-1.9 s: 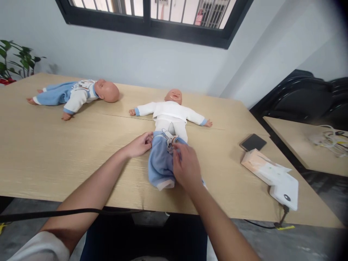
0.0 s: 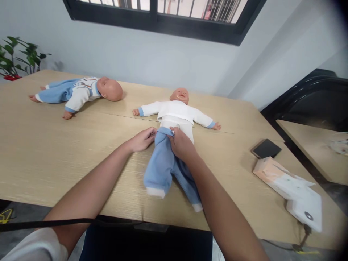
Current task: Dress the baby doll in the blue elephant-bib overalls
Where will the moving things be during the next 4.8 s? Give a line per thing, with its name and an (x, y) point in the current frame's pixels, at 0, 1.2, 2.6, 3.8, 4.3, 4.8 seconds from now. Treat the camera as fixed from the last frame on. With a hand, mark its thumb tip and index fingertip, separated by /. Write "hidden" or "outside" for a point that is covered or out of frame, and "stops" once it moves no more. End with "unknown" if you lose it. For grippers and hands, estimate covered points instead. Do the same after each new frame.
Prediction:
baby doll in plain white shirt: (176, 117) (177, 118) (183, 119) stops
blue elephant-bib overalls: (171, 160) (171, 163) (171, 169) (175, 169) (174, 169) (172, 166)
left hand: (159, 136)/(159, 136) (179, 145)/(181, 140) (175, 152)/(172, 152) (188, 152)/(188, 146) (206, 148)/(206, 146) (199, 141)/(205, 136)
right hand: (169, 134)/(168, 130) (186, 140)/(189, 142) (196, 127)/(194, 135) (202, 123)/(197, 135) (184, 125)/(190, 116) (187, 139)/(187, 135)

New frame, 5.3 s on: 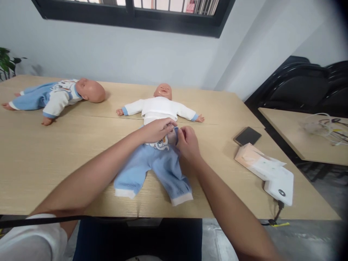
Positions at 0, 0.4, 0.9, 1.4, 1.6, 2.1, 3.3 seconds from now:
blue elephant-bib overalls: (154, 159) (154, 160) (161, 157) (159, 163) (160, 163) (158, 158) (156, 165)
right hand: (178, 129)/(178, 135) (172, 150)/(173, 152) (179, 138)/(179, 139) (162, 161)/(162, 161) (153, 158)/(153, 154) (156, 140)/(156, 138) (157, 139)/(152, 138)

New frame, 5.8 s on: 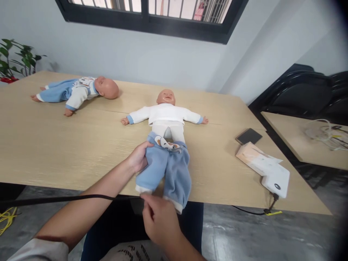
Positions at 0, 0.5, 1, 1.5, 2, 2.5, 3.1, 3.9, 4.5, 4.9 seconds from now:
blue elephant-bib overalls: (166, 163) (168, 160) (171, 157) (171, 155) (169, 152) stops
left hand: (155, 144)/(161, 142) (151, 139)/(160, 141) (154, 139)/(160, 141) (153, 140)/(159, 140) (152, 132)/(157, 131) (156, 145)/(163, 147) (155, 151)/(157, 157) (159, 174)/(156, 178) (157, 144)/(162, 151) (163, 131)/(165, 135)
right hand: (149, 203)/(141, 196) (162, 185)/(159, 173) (162, 174)/(163, 175) (160, 169)/(160, 174) (163, 173)/(163, 174) (162, 173)/(163, 174) (161, 170)/(163, 173) (163, 170)/(165, 174) unknown

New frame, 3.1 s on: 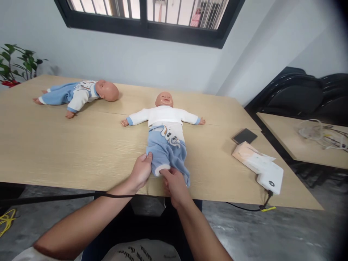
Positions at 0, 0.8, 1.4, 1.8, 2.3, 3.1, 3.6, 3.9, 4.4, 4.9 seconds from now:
left hand: (155, 151)/(156, 156) (159, 172)/(155, 176) (157, 144)/(161, 151) (162, 131)/(164, 135) (154, 129)/(154, 132) (167, 152)/(173, 138) (177, 150)/(179, 144) (180, 143)/(179, 141) (177, 129)/(176, 128) (177, 147)/(167, 146)

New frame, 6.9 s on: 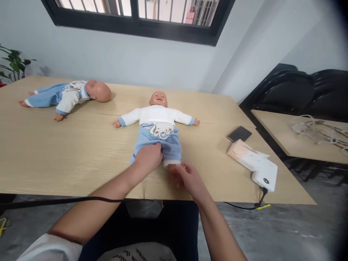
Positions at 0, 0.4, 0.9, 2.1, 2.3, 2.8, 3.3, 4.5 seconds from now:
left hand: (161, 150)/(159, 151) (173, 139)/(172, 132) (171, 125)/(169, 124) (142, 128)/(140, 130) (141, 127)/(142, 125) (154, 125)/(149, 125) (154, 116)/(152, 117) (142, 124)/(137, 126)
right hand: (175, 164)/(173, 169) (171, 168)/(175, 175) (168, 179)/(171, 184) (175, 133)/(175, 133) (176, 133)/(175, 131) (172, 124)/(170, 127) (178, 121)/(178, 121) (171, 118)/(170, 117)

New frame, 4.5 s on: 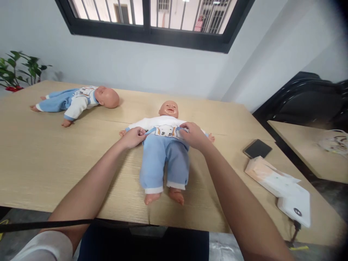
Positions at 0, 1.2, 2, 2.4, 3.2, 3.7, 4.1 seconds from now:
left hand: (149, 134)/(144, 135) (143, 138)/(141, 139) (141, 135)/(137, 136) (136, 129)/(134, 131) (140, 128)/(141, 126) (139, 124)/(139, 125) (144, 134)/(148, 126)
right hand: (182, 130)/(180, 128) (154, 124)/(156, 123) (140, 126)/(137, 125) (149, 123)/(145, 124) (152, 130)/(152, 129) (150, 118)/(150, 118) (154, 126)/(153, 121)

